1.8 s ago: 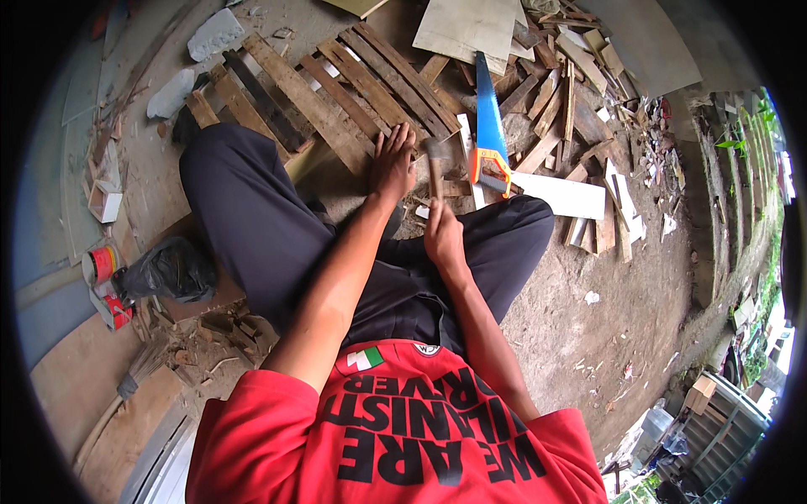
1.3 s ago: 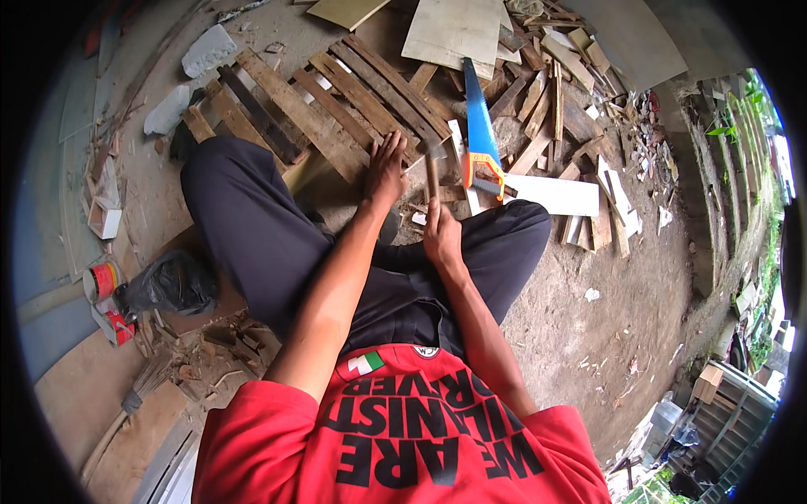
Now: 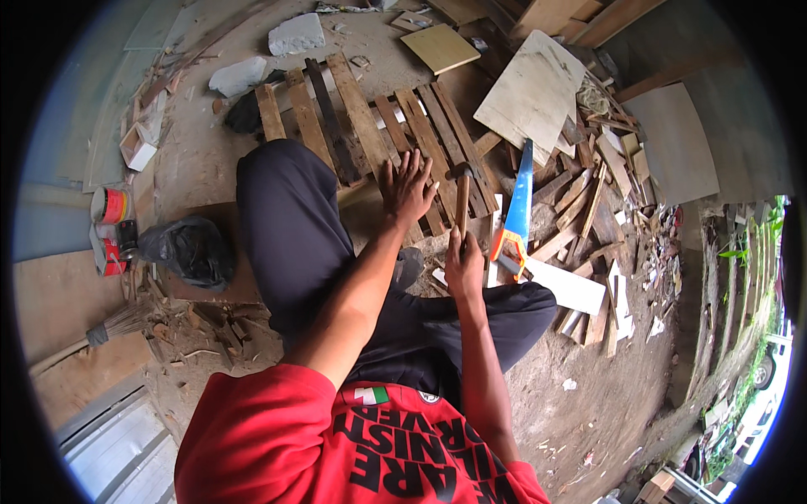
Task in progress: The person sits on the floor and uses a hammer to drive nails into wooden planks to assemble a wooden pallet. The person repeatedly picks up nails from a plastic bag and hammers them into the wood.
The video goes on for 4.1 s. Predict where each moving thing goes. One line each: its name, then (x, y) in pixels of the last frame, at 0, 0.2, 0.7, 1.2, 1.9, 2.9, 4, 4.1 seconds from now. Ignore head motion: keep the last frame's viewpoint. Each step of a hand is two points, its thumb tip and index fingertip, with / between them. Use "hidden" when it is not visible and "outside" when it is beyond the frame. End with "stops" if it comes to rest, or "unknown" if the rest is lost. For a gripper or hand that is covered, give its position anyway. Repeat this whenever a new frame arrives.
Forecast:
claw hammer with wooden handle: (463, 203) (459, 140) (419, 110) (424, 104) (505, 203) (468, 258) (424, 109) (428, 113)
left hand: (434, 181)/(427, 156) (435, 189)/(429, 159) (435, 195)/(428, 169) (432, 196)/(427, 169) (443, 189)/(431, 160) (445, 190)/(429, 159) (445, 202)/(432, 172) (445, 203)/(432, 173)
right hand: (454, 232)/(456, 239) (445, 169)/(454, 164) (417, 135)/(424, 143) (416, 132)/(423, 140) (490, 233)/(477, 251) (461, 284)/(454, 295) (425, 138)/(431, 150) (427, 139)/(432, 151)

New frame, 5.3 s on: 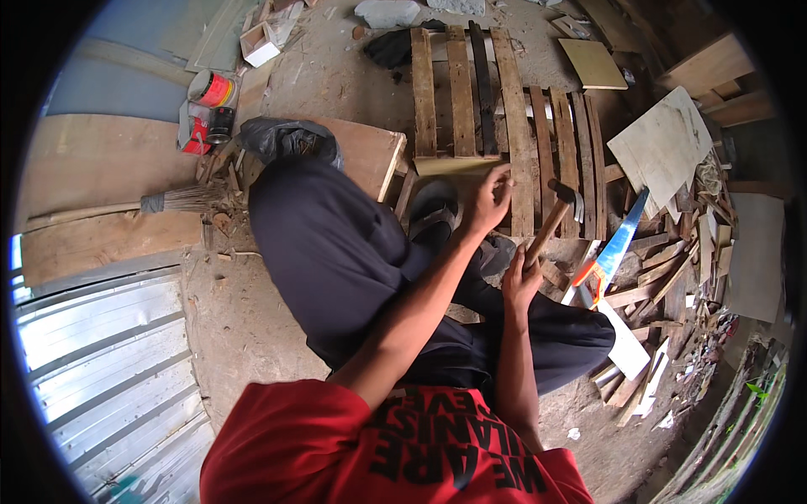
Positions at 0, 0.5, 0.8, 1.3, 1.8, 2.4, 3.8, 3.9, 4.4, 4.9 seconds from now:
claw hammer with wooden handle: (545, 231) (448, 177) (385, 163) (374, 173) stops
dark plastic bag of nails: (290, 141) (290, 141) (303, 147) (312, 142) (317, 161) stops
left hand: (511, 183)/(509, 169) (297, 158)/(298, 154) (326, 179)/(315, 166) (339, 182)/(333, 174) (330, 190)/(328, 186) (331, 194)/(326, 184) (333, 196)/(321, 183) (336, 198)/(324, 184) stops
right hand: (521, 247)/(516, 261) (451, 212)/(464, 198) (389, 203)/(402, 179) (331, 160)/(331, 151) (338, 158)/(339, 154) (349, 185)/(338, 180) (345, 184)/(342, 163) (350, 180)/(345, 163) (353, 189)/(348, 183) (353, 188)/(344, 165)

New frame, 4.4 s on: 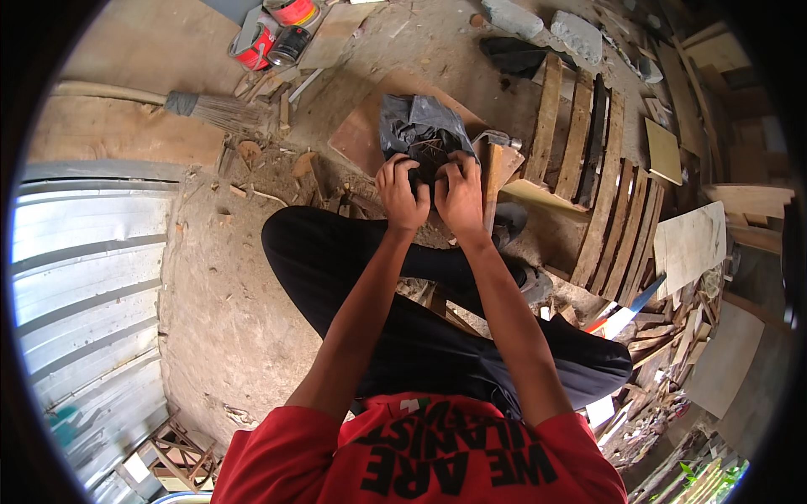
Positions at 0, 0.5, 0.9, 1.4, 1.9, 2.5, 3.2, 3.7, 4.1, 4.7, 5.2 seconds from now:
claw hammer with wooden handle: (492, 180) (492, 180) (492, 180) (492, 180) (492, 180) (492, 180) (492, 180) (492, 180) (492, 180) (492, 180) (534, 195)
small bunch of metal nails: hidden hidden hidden hidden hidden hidden (461, 170) (500, 184) (493, 215) (451, 227) (471, 171)
left hand: (420, 179)/(415, 162) (418, 179)/(419, 164) (420, 179)/(420, 161) (419, 179)/(418, 160) (419, 179)/(418, 159) (420, 178)/(417, 158) (421, 178)/(418, 159) (417, 177)/(417, 156) (475, 225)/(489, 206) (454, 225)/(461, 216) (472, 177)/(472, 164)
right hand: (445, 180)/(443, 172) (448, 180)/(450, 153) (446, 184)/(450, 162) (443, 181)/(449, 160) (440, 162)/(445, 147) (437, 158)/(443, 154) (451, 167)/(459, 164) (493, 182)/(493, 182) (500, 221)/(505, 217) (484, 222)/(514, 211) (509, 232)/(507, 238)

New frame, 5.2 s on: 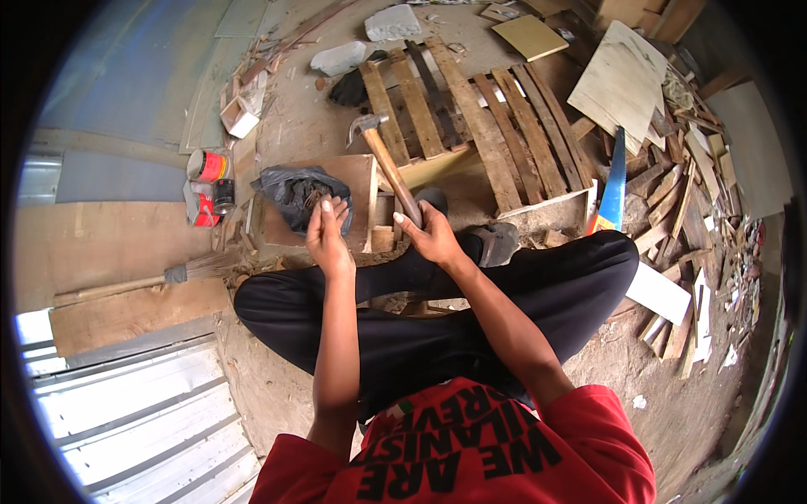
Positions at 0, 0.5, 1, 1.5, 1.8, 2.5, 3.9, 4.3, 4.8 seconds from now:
claw hammer with wooden handle: (393, 176) (540, 160) (544, 166) (541, 171) (540, 152) (535, 155) (512, 81) (530, 77) (519, 82)
small bunch of metal nails: (328, 202) (446, 131) (492, 133) (489, 96) (499, 107) (496, 83) hidden hidden hidden
left hand: (326, 205)/(329, 196) (443, 128)/(445, 124) (498, 129)/(496, 128) (492, 93)/(488, 92) (503, 102)/(500, 101) (497, 77)/(494, 78) (497, 87)/(497, 85) stops
right hand: (396, 217)/(411, 222) (529, 177)/(527, 191) (539, 184)/(537, 197) (535, 197)/(539, 208) (534, 179)/(536, 197) (531, 182)/(537, 194) (509, 105)/(517, 117) (526, 101)/(529, 116) (516, 108)/(522, 121)

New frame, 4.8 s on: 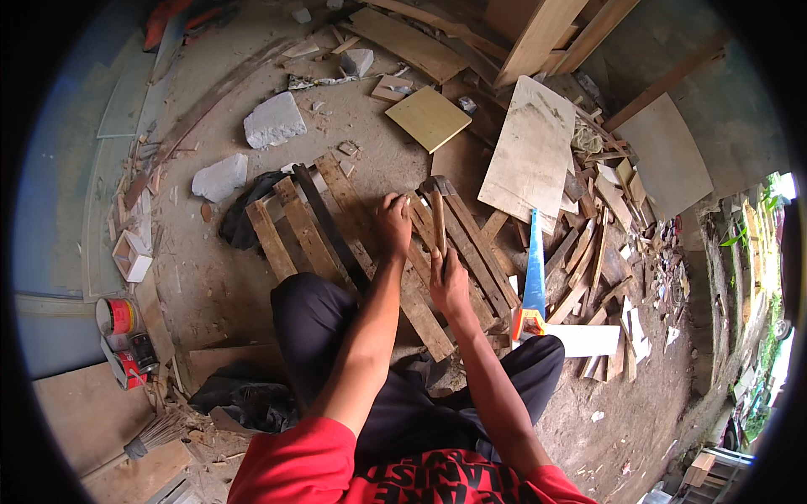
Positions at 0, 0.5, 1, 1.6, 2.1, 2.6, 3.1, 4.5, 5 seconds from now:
claw hammer with wooden handle: (439, 223) (429, 213) (444, 222) (435, 210) (430, 224) (432, 224) (440, 243) (426, 229) (427, 234)
left hand: (406, 203)/(405, 198) (406, 203)/(406, 199) (404, 213)/(397, 199) (396, 231)/(388, 208) (397, 231)/(387, 208) (397, 231)/(387, 208) (406, 230)/(387, 208) (415, 216)/(403, 195) (411, 205)/(397, 193)
right hand: (436, 251)/(442, 259) (428, 243)/(437, 249) (439, 251)/(447, 257) (431, 243)/(438, 247) (432, 250)/(439, 257) (433, 250)/(441, 256) (439, 271)/(446, 277) (428, 254)/(432, 264) (425, 258)/(430, 267)

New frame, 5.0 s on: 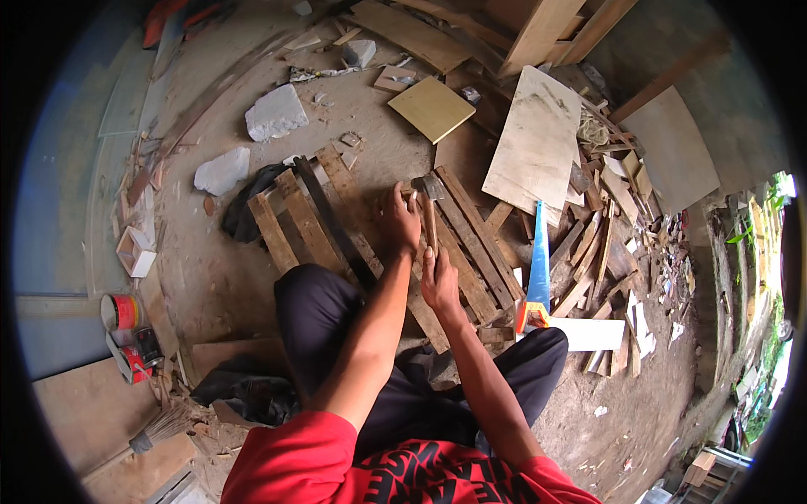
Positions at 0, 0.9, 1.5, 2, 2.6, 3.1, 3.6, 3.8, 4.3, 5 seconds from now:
claw hammer with wooden handle: (430, 224) (425, 215) (420, 220) (429, 223) (426, 222) (455, 239) (447, 241) (448, 240) (425, 218) (432, 214)
left hand: (414, 196)/(400, 183) (398, 209)/(390, 184) (391, 225)/(375, 203) (389, 220)/(375, 200) (391, 219)/(375, 201) (417, 191)/(396, 175) (414, 189)/(400, 182) stops
right hand: (428, 249)/(433, 258) (425, 242)/(428, 251) (420, 247)/(414, 258) (422, 248)/(414, 261) (423, 247)/(415, 261) (448, 262)/(439, 280) (447, 263)/(438, 284) (445, 262)/(439, 282) (426, 242)/(429, 256) (427, 240)/(429, 252)

